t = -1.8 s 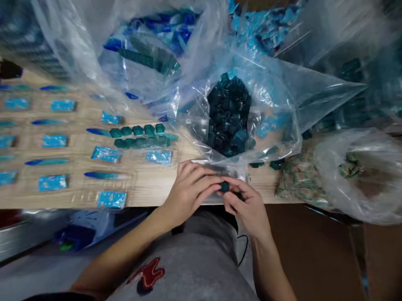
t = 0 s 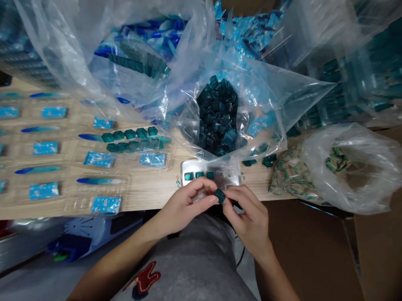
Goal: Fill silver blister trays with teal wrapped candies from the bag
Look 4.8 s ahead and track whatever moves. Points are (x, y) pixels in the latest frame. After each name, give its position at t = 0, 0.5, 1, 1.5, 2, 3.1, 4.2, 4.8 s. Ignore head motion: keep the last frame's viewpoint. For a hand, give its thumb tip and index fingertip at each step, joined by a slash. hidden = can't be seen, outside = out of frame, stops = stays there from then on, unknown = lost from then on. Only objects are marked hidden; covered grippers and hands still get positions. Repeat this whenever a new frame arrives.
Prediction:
clear blister tray: (210, 178) (210, 178) (210, 178) (210, 178) (210, 178) (210, 178) (222, 199) (389, 70)
handful of teal wrapped candies: (221, 196) (252, 181) (250, 176) (236, 173) (229, 177) (224, 179) (245, 187) hidden
left hand: (216, 196)/(217, 194) (223, 176)/(225, 171) (225, 177)/(226, 171) (223, 178)/(224, 172) (227, 180)/(223, 173) (200, 207)/(201, 209) (191, 215)/(203, 217) (231, 146)/(240, 116)
right hand: (224, 199)/(215, 198) (254, 183)/(257, 174) (248, 180)/(251, 169) (237, 176)/(230, 167) (231, 183)/(221, 171) (244, 191)/(239, 179) (264, 224)/(253, 220) outside/(386, 79)

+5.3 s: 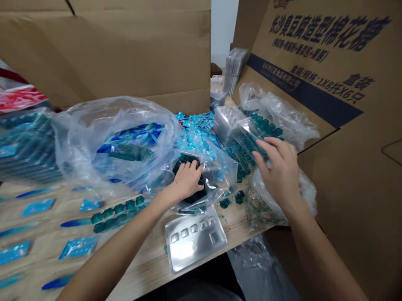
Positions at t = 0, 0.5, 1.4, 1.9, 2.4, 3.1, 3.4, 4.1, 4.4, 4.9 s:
handful of teal wrapped candies: hidden hidden (189, 178) (190, 196) (176, 213) (185, 242) (190, 258) (191, 246) (211, 234) (195, 234)
left hand: (201, 185)/(201, 172) (194, 167)/(194, 158) (187, 179)/(198, 169) (182, 189)/(195, 181) (165, 217)/(162, 203) (168, 246)/(169, 244) (177, 269)/(179, 262) (175, 249)/(176, 250) (166, 245)/(168, 241) (167, 238)/(173, 231)
right hand: (253, 153)/(251, 143) (187, 210)/(184, 200) (196, 167)/(190, 167) (184, 185)/(187, 180) (172, 207)/(177, 197) (184, 242)/(171, 231) (184, 255)/(179, 255) (187, 239)/(188, 241) (206, 229)/(209, 226) (191, 235)/(191, 223)

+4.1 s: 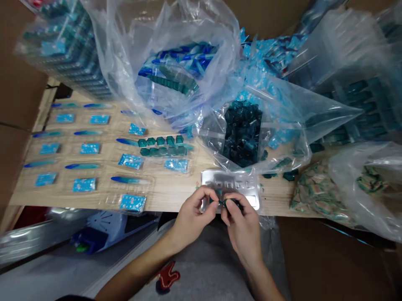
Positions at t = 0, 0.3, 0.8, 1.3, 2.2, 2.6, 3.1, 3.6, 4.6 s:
handful of teal wrapped candies: (231, 205) (254, 203) (239, 196) (232, 202) (233, 197) (251, 197) (247, 200) (245, 208) (242, 207)
left hand: (215, 201)/(216, 202) (205, 192)/(207, 190) (206, 187)/(212, 183) (221, 204)/(226, 198) (223, 196)/(224, 190) (225, 190)/(224, 186) (225, 190)/(232, 182) (237, 199)/(233, 201) (232, 200)/(229, 200)
right hand: (227, 197)/(227, 198) (251, 196)/(253, 194) (235, 196)/(234, 184) (228, 201)/(225, 193) (225, 193)/(225, 189) (238, 188)/(239, 187) (244, 200)/(245, 184) (239, 201)/(236, 195) (234, 209)/(232, 196)

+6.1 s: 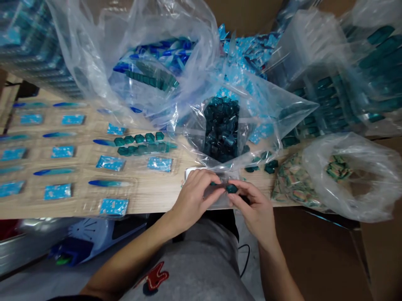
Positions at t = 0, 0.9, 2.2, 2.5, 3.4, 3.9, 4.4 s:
clear blister tray: (213, 188) (213, 188) (213, 188) (213, 188) (156, 52) (140, 76) (143, 77)
clear trays with two rows of teal candies: (141, 145) (141, 145) (141, 145) (141, 145) (141, 145) (141, 145) (149, 141)
handful of teal wrapped candies: (232, 189) (223, 180) (224, 180) (224, 180) hidden hidden hidden
left hand: (221, 186)/(220, 184) (210, 183)/(214, 178) (209, 202)/(210, 207) (215, 204)/(217, 208) (101, 143)/(110, 142) (110, 124)/(115, 117) (137, 139)/(135, 124)
right hand: (229, 191)/(228, 181) (229, 186)/(219, 173) (239, 179)/(228, 175) (233, 181)/(224, 175) (206, 117)/(190, 80) (150, 98)/(144, 96) (166, 139)/(174, 134)

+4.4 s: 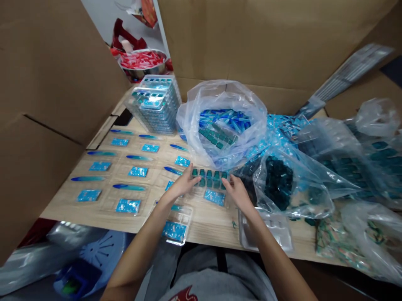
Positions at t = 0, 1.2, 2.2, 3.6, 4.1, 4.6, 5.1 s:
clear trays with two rows of teal candies: (210, 180) (224, 153) (215, 134) stops
handful of teal wrapped candies: hidden hidden hidden (314, 180) (293, 174) (290, 182) (318, 206)
left hand: (201, 176)/(197, 163) (193, 133)/(182, 124) (183, 139)/(175, 131) (284, 183)/(282, 176) (296, 156)/(291, 159) (294, 172)/(299, 167) (315, 186)/(304, 185)
right hand: (222, 180)/(224, 175) (233, 160)/(239, 147) (247, 146)/(245, 135) (314, 165)/(309, 168) (304, 171)/(292, 166) (297, 171)/(289, 168) (321, 193)/(311, 188)

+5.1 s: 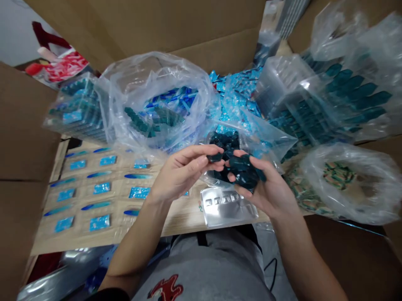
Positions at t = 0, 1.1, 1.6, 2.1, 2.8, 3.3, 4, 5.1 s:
handful of teal wrapped candies: (244, 171) (235, 220) (252, 217) (252, 216) (245, 220) (250, 225) (240, 211) (242, 213)
left hand: (213, 154)/(217, 153) (228, 218)/(233, 206) (214, 206)/(218, 200) (220, 204)/(215, 198) (235, 216)/(240, 209) (231, 220)/(239, 218) (217, 211)/(219, 213) (236, 215)/(240, 203)
right hand: (246, 155)/(236, 152) (233, 211)/(227, 201) (251, 206)/(244, 206) (250, 205)/(244, 204) (238, 208)/(231, 209) (241, 219)/(238, 210) (234, 210)/(227, 199) (237, 198)/(229, 194)

